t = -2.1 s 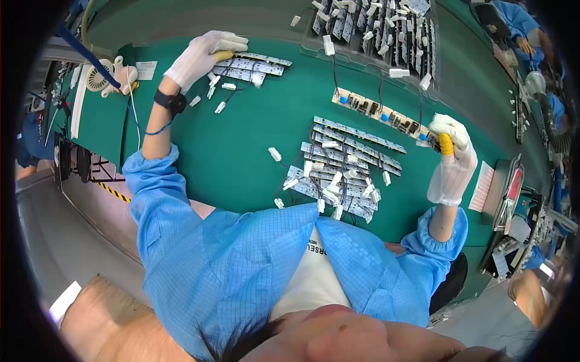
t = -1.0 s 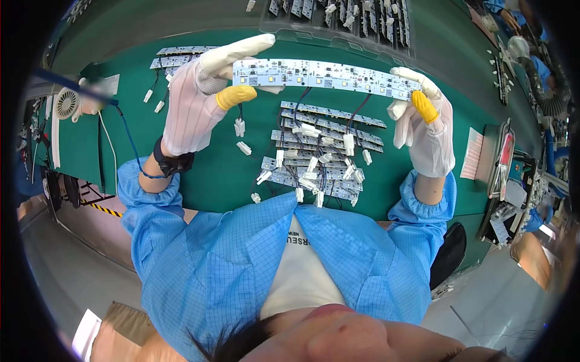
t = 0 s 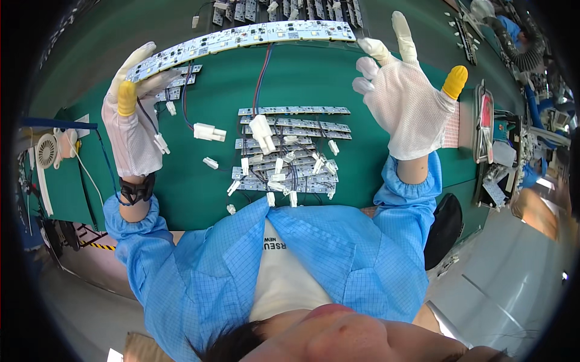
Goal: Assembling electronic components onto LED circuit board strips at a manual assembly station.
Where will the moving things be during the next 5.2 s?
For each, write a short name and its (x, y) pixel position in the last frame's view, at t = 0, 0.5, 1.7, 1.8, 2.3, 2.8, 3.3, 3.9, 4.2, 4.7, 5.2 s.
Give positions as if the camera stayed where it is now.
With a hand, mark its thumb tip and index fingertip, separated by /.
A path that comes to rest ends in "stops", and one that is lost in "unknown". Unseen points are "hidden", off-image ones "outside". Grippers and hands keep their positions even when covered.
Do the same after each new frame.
LED circuit board strip with wires: (237, 37) (250, 64) (284, 65) (279, 72) (274, 82) (270, 84) (279, 85) (274, 79) (268, 88) (263, 73) (267, 73)
left hand: (119, 84)/(147, 48) (158, 89)/(171, 52) (222, 123)/(201, 47) (208, 115)/(199, 54) (206, 120)/(200, 96) (180, 117)/(194, 71) (174, 108)/(178, 63) (180, 96)/(174, 56) (195, 125)/(194, 81) (180, 107)/(183, 54) (186, 84)/(189, 48)
right hand: (478, 89)/(392, 13) (409, 112)/(344, 45) (398, 79)/(371, 45) (394, 80)/(362, 47) (405, 106)/(364, 55) (403, 101)/(366, 56) (397, 107)/(361, 64) (386, 99)/(350, 59) (389, 92)/(355, 59) (380, 83)/(351, 55) (395, 111)/(356, 58)

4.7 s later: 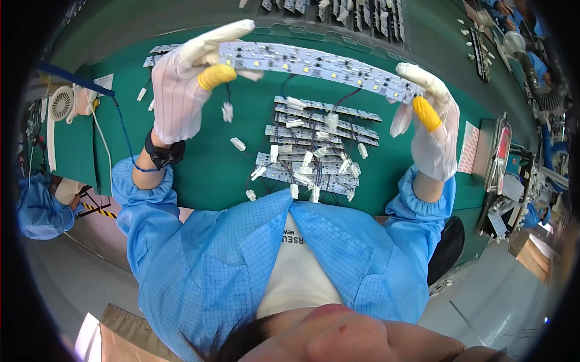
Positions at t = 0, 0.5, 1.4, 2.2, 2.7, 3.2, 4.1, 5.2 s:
LED circuit board strip with wires: (324, 65) (328, 65) (331, 64) (206, 32) (191, 26) hidden hidden hidden
small stack of LED strips: (163, 54) (163, 54) (163, 54) (163, 54) (191, 39) outside stops
bunch of wired LED strips: (480, 54) (480, 54) (480, 54) (480, 54) (480, 54) (480, 54) (472, 33) (322, 102)
left hand: (239, 76)/(241, 27) (244, 56)/(250, 22) (226, 54)/(234, 40) (153, 32)/(165, 24) (179, 61)/(176, 29) (188, 13)/outside (193, 38)/(193, 3) (286, 133)/(300, 103)
right hand: (430, 101)/(400, 68) (438, 128)/(404, 72) (441, 132)/(396, 83) (393, 100)/(376, 63) (392, 93)/(376, 69) (456, 64)/(488, 66) (440, 38)/(453, 28) (370, 72)/(367, 54)

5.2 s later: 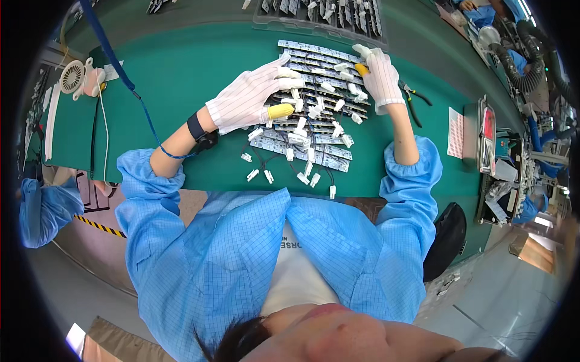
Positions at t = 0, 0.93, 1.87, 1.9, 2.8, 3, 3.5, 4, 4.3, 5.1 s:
LED circuit board strip with wires: (320, 50) (315, 102) (307, 98) (310, 97) (300, 89) (303, 90) (305, 87) (302, 89) (308, 88) (193, 70)
left hand: (290, 109)/(301, 81) (267, 132)/(253, 103) (236, 100)/(235, 73) (235, 96)/(234, 70) (242, 102)/(242, 86) (240, 92)/(236, 59) (246, 83)/(240, 60) (244, 102)/(246, 86) (230, 82)/(237, 72) (150, 67)/(145, 57)
right hand: (361, 64)/(356, 48) (405, 105)/(390, 87) (396, 108)/(374, 92) (396, 109)/(372, 91) (385, 101)/(370, 88) (386, 110)/(369, 90) (394, 113)/(368, 89) (395, 102)/(366, 88) (398, 112)/(364, 92) (367, 73)/(361, 64)

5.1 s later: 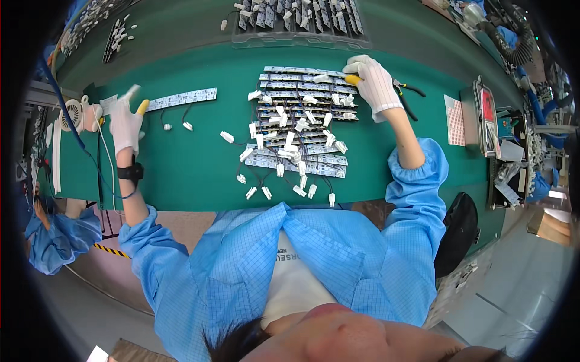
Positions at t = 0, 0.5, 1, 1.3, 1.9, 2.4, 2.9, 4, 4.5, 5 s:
LED circuit board strip with wires: (310, 71) (283, 112) (290, 117) (284, 120) (280, 121) (277, 115) (275, 117) (271, 108) (281, 109) (266, 111)
left hand: (139, 100)/(132, 90) (219, 126)/(249, 103) (244, 145)/(238, 106) (229, 153)/(224, 112) (210, 136)/(203, 106) (200, 126)/(200, 101) (221, 148)/(207, 109) (211, 121)/(203, 87) (205, 113)/(204, 105) (179, 117)/(224, 93)
right hand: (354, 71)/(346, 63) (345, 120)/(351, 83) (376, 112)/(361, 85) (373, 108)/(355, 88) (365, 118)/(352, 97) (364, 120)/(345, 96) (363, 107)/(346, 86) (356, 106)/(342, 86) (369, 111)/(347, 97) (355, 105)/(339, 91)

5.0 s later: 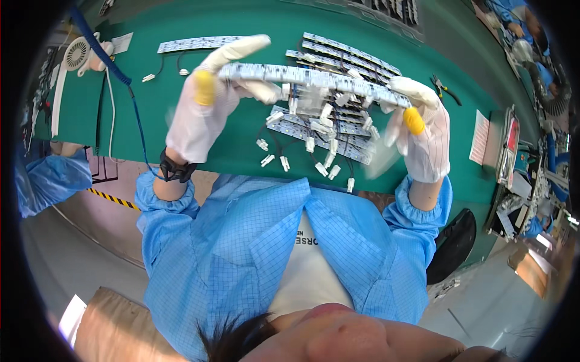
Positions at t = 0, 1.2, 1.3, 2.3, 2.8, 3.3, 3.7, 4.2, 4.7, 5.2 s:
LED circuit board strip with wires: (315, 79) (212, 34) stops
LED circuit board strip with wires: (353, 52) (323, 78) (330, 81) (336, 91) (324, 89) (322, 84) (325, 88) (323, 81) (325, 82) (314, 84)
left hand: (207, 64)/(266, 44) (205, 84)/(272, 51) (232, 80)/(282, 53) (261, 111)/(264, 70) (237, 88)/(241, 50) (235, 77)/(232, 46) (263, 114)/(259, 58) (250, 95)/(252, 49) (243, 66)/(241, 38) (231, 109)/(249, 50)
right hand: (415, 103)/(394, 79) (382, 111)/(396, 91) (385, 101)/(415, 72) (439, 110)/(411, 85) (437, 120)/(407, 87) (430, 125)/(400, 84) (428, 106)/(402, 74) (418, 105)/(402, 78) (424, 134)/(396, 87) (415, 96)/(392, 72)

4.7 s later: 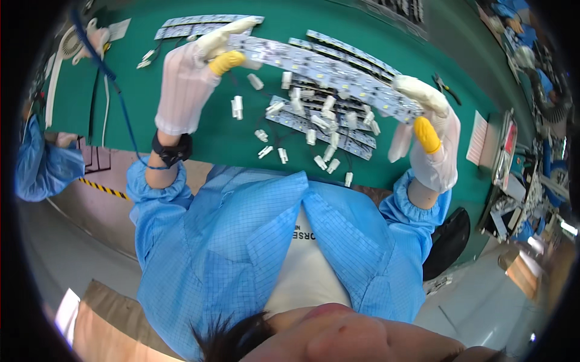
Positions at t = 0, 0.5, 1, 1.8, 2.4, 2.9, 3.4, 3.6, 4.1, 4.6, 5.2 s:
LED circuit board strip with wires: (328, 71) (317, 72) (333, 64) (313, 70) (227, 11) stops
LED circuit board strip with wires: (354, 51) (354, 51) (354, 51) (354, 51) (366, 42) (339, 79) (342, 82) (335, 80) (322, 73) (319, 70) (327, 67)
left hand: (244, 51)/(244, 23) (232, 93)/(252, 35) (246, 50)/(259, 43) (225, 31)/(254, 22) (204, 3)/outside (270, 71)/(291, 50) (263, 99)/(259, 59) (251, 87)/(255, 49) (229, 59)/(232, 25) (233, 77)/(230, 33) (244, 65)/(244, 21)
right hand: (429, 128)/(399, 80) (419, 90)/(396, 65) (436, 110)/(401, 83) (408, 105)/(395, 68) (412, 71)/(403, 58) (411, 101)/(405, 71) (441, 108)/(420, 73) (445, 118)/(417, 81) (432, 115)/(405, 83) (430, 107)/(409, 73) (423, 112)/(408, 79)

